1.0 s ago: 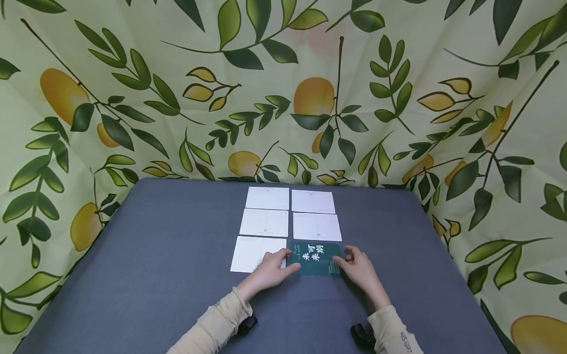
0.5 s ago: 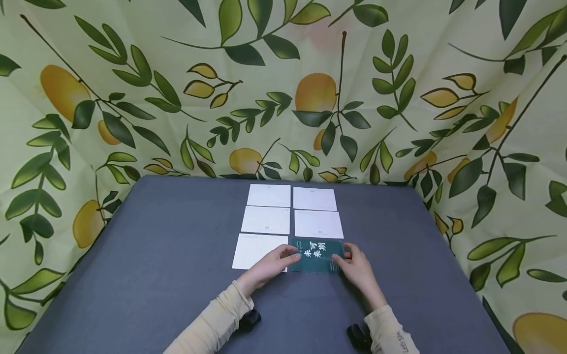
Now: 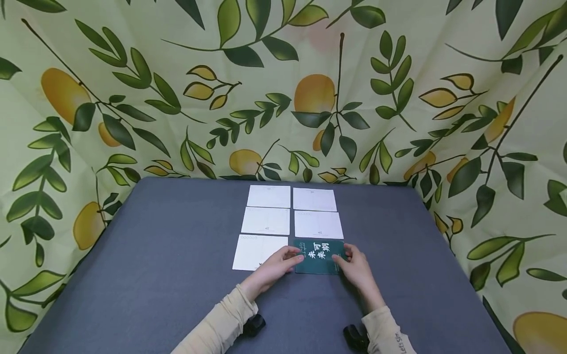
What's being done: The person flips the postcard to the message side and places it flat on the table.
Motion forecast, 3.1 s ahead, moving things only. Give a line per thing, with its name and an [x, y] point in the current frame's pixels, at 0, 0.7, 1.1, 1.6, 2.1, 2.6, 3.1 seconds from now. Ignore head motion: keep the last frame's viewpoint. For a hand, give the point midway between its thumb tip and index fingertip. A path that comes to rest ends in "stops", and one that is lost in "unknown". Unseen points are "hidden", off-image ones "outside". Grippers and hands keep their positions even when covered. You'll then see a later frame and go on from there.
green postcard with white back: [319, 256] [319, 247] [318, 240] [321, 237] [315, 243] [319, 247] [322, 253]
left hand: [305, 257] [297, 246] [293, 241] [294, 239] [289, 238] [300, 248] [306, 257]
right hand: [345, 252] [351, 248] [346, 242] [350, 242] [343, 246] [346, 249] [348, 256]

